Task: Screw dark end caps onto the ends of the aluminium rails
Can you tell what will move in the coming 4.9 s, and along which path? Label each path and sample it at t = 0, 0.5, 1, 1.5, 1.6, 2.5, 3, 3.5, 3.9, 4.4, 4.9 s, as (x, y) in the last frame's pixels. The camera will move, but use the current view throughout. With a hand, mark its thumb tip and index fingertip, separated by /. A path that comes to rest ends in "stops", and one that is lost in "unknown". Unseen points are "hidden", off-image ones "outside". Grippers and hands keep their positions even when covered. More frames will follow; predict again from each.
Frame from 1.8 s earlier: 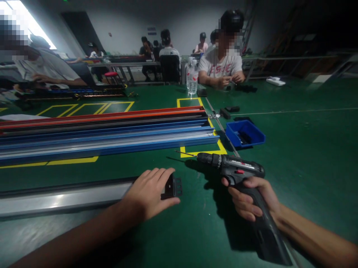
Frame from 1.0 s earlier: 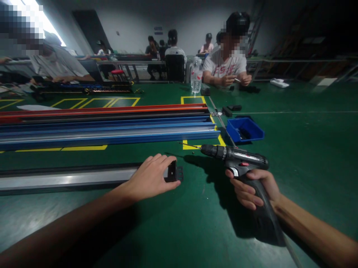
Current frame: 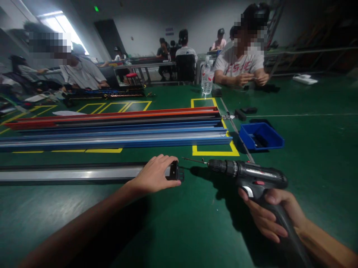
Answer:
black cordless drill: (260, 182) (264, 181) (261, 181) (259, 186) (258, 186) (255, 187) stops
aluminium rail with dark end cap: (91, 173) (94, 174) (94, 176) (94, 177) (94, 177) (95, 177) stops
right hand: (266, 199)/(248, 197) (268, 196)/(246, 192) (269, 199)/(250, 195) (268, 205)/(249, 204) (267, 206)/(248, 205) (265, 206)/(247, 206) (263, 204)/(245, 204) (256, 199)/(243, 205) (256, 201)/(243, 208) (256, 203)/(246, 210) (256, 203)/(246, 208)

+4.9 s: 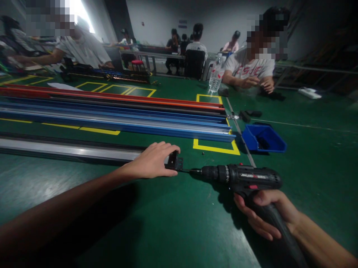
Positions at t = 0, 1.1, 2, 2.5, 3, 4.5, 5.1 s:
left hand: (177, 173)/(179, 154) (176, 172)/(179, 155) (179, 156)/(180, 153) stops

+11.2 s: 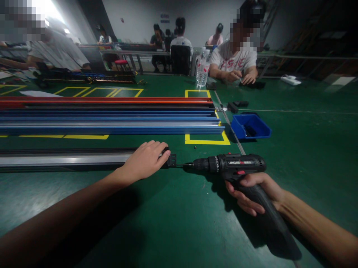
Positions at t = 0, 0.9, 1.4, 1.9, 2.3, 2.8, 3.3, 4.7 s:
left hand: (170, 152)/(168, 149) (169, 152)/(169, 150) (168, 153)/(171, 150) (169, 165)/(172, 149) (167, 165)/(170, 148) (165, 157)/(170, 149) (160, 151)/(170, 149) (163, 155)/(170, 150)

